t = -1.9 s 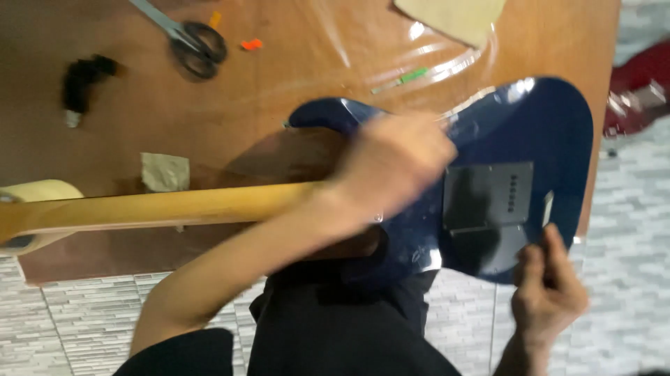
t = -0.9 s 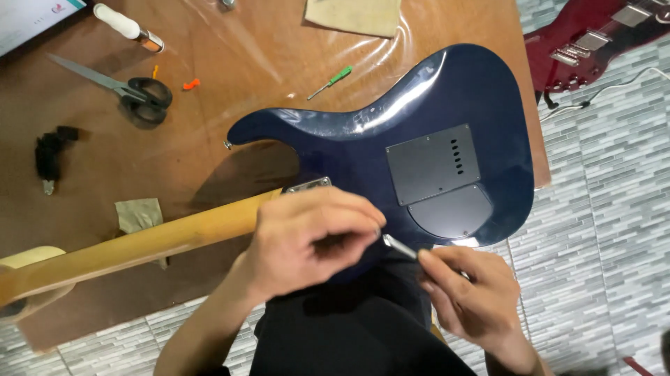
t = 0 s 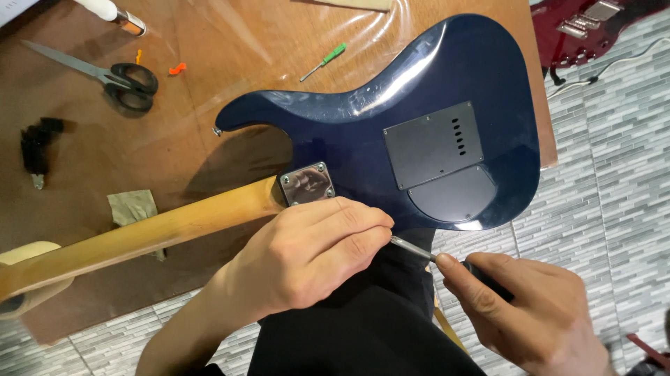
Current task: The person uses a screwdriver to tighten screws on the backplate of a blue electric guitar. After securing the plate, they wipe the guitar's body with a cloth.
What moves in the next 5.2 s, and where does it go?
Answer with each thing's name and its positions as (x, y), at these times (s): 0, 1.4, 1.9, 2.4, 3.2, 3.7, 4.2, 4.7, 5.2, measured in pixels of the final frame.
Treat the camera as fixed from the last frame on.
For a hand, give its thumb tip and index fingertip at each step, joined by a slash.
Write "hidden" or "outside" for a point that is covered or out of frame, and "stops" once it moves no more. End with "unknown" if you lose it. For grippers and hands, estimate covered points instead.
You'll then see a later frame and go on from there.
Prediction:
black-handled screwdriver: (461, 269) (525, 188) (531, 203) (525, 213) (523, 213) (510, 198) (506, 196) (505, 195) (499, 180)
left hand: (383, 241)/(383, 234) (444, 172)/(456, 164) (446, 169)/(451, 175) (447, 169)/(451, 175) (443, 173)/(457, 169) (444, 170)/(472, 150) (442, 172)/(465, 148) (443, 171)/(461, 151) (438, 170)/(453, 154)
right hand: (457, 271)/(442, 259) (526, 194)/(514, 182) (527, 214)/(512, 191) (522, 225)/(504, 201) (518, 226)/(499, 201) (510, 209)/(489, 187) (507, 207)/(484, 186) (506, 208)/(490, 191) (490, 182)/(507, 170)

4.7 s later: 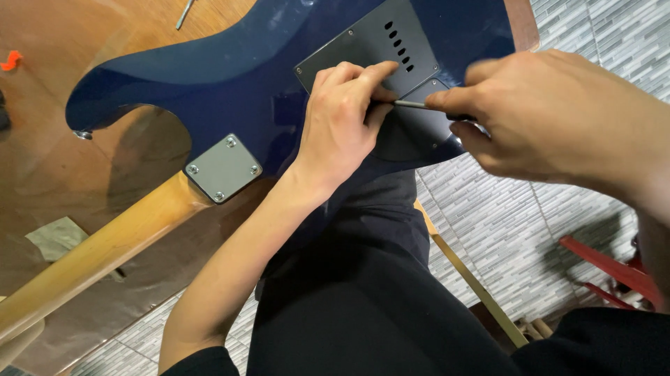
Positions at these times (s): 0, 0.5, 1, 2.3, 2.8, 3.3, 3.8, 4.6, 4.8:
black-handled screwdriver: (459, 112) (440, 98) (436, 95) (460, 100) (455, 100) (478, 96) (459, 109) (432, 115) (457, 111)
small metal screw: hidden hidden hidden (365, 105) (379, 101) (394, 103) (385, 108) (379, 103) (393, 104)
left hand: (381, 99)/(394, 68) (375, 100)/(385, 74) (361, 102)/(382, 68) (337, 100)/(358, 72) (316, 107)/(323, 115) (319, 114)/(324, 119) (312, 115)/(323, 123) (313, 115)/(325, 118) (315, 114)/(326, 118)
right hand: (462, 129)/(441, 110) (430, 103)/(447, 81) (451, 100)/(458, 60) (467, 122)/(484, 57) (462, 122)/(499, 70) (488, 110)/(511, 81) (480, 121)/(454, 89) (454, 130)/(431, 94) (470, 142)/(462, 80)

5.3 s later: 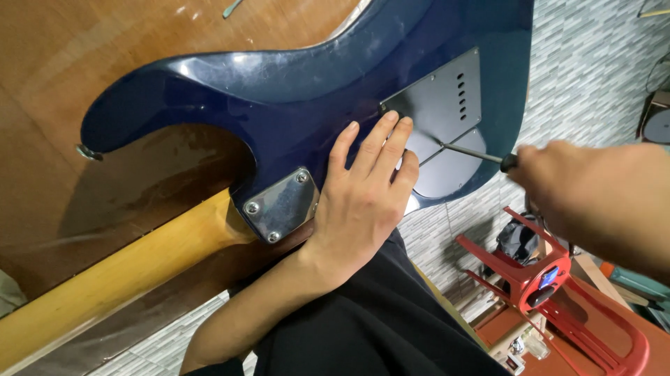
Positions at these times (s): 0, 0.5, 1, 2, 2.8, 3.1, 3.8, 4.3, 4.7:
right hand: (542, 177)/(529, 153) (505, 170)/(507, 157) (549, 195)/(514, 156) (507, 155)/(512, 171) (499, 157)/(519, 173) (523, 181)/(496, 158) (533, 191)/(502, 161) (496, 167)/(514, 191) (535, 182)/(478, 164)

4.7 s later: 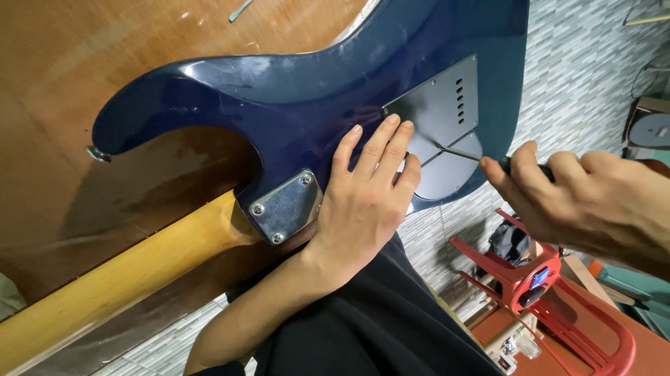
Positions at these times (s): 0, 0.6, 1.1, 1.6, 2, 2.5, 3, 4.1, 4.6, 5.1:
black-handled screwdriver: (508, 165) (506, 173) (511, 170) (510, 173) (503, 172) (500, 168) (505, 170) (551, 156) outside outside
left hand: (407, 159)/(412, 163) (408, 157)/(415, 160) (408, 157)/(416, 159) (409, 157)/(416, 158) (411, 156)/(416, 157) (409, 156)/(418, 158) (403, 162)/(423, 141) (490, 123)/(501, 102) (332, 357)/(327, 373) (66, 336)/(24, 344)
right hand: (534, 181)/(480, 164) (527, 196)/(481, 158) (497, 171)/(494, 171) (510, 186)/(509, 172) (532, 204)/(482, 151) (499, 174)/(482, 168) (497, 177)/(480, 155) (548, 147)/(544, 118) outside outside

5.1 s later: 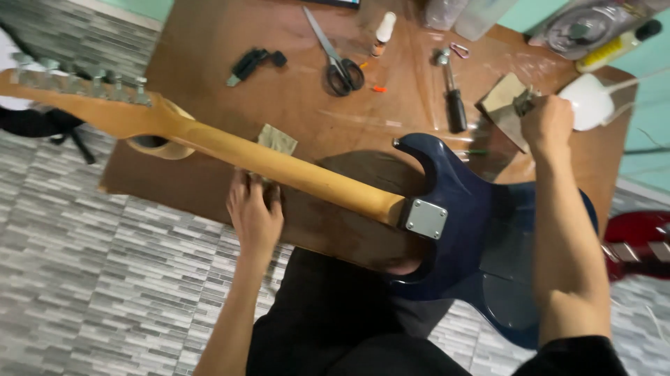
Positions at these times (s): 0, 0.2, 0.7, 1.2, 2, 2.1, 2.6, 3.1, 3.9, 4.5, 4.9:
small beige cloth: (276, 142) (275, 147) (290, 184) (476, 201) (482, 207) (549, 202) (477, 204) (564, 230) (457, 254) (460, 219) (449, 194)
crumpled gray rag: (526, 101) (528, 133) (494, 207) (490, 128) stops
left hand: (275, 194)/(265, 181) (265, 185)/(258, 177) (280, 193)/(276, 182) (453, 208)/(462, 198) (404, 229)/(403, 228) (396, 228)/(394, 229) (377, 211)/(379, 234) (366, 204)/(368, 185) stops
right hand: (536, 114)/(532, 109) (561, 114)/(560, 119) (501, 225)/(497, 209) (490, 212)/(498, 202) (506, 212)/(500, 207) (548, 217)/(526, 206) (497, 198)/(493, 201) (553, 227)/(550, 229) (460, 257)/(453, 248) (457, 231)/(452, 224) (459, 197)/(453, 200)

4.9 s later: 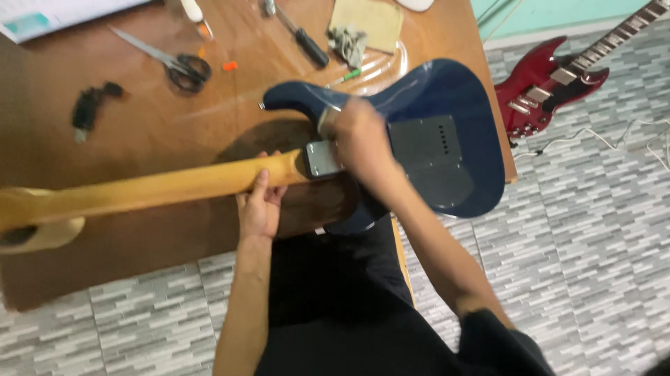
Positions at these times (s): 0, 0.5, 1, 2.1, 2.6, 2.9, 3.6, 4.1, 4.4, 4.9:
small beige cloth: (329, 121) (328, 132) (306, 118) (322, 109) (324, 134) (331, 132) (356, 178) (382, 194) (377, 127) (378, 136)
left hand: (264, 172)/(261, 155) (264, 171)/(253, 157) (263, 171)/(260, 154) (264, 171)/(261, 154) (264, 171)/(261, 154) (264, 172)/(261, 155) (367, 199)/(348, 163) (351, 205)/(352, 198) (259, 193)/(261, 209) (246, 172)/(244, 156)
right hand: (338, 118)/(336, 125) (340, 126)/(344, 133) (319, 116)/(311, 118) (326, 117)/(330, 119) (326, 140)/(322, 142) (347, 136)/(337, 135) (373, 168)/(369, 170) (391, 196)/(386, 191) (388, 130)/(383, 128) (384, 141)/(380, 144)

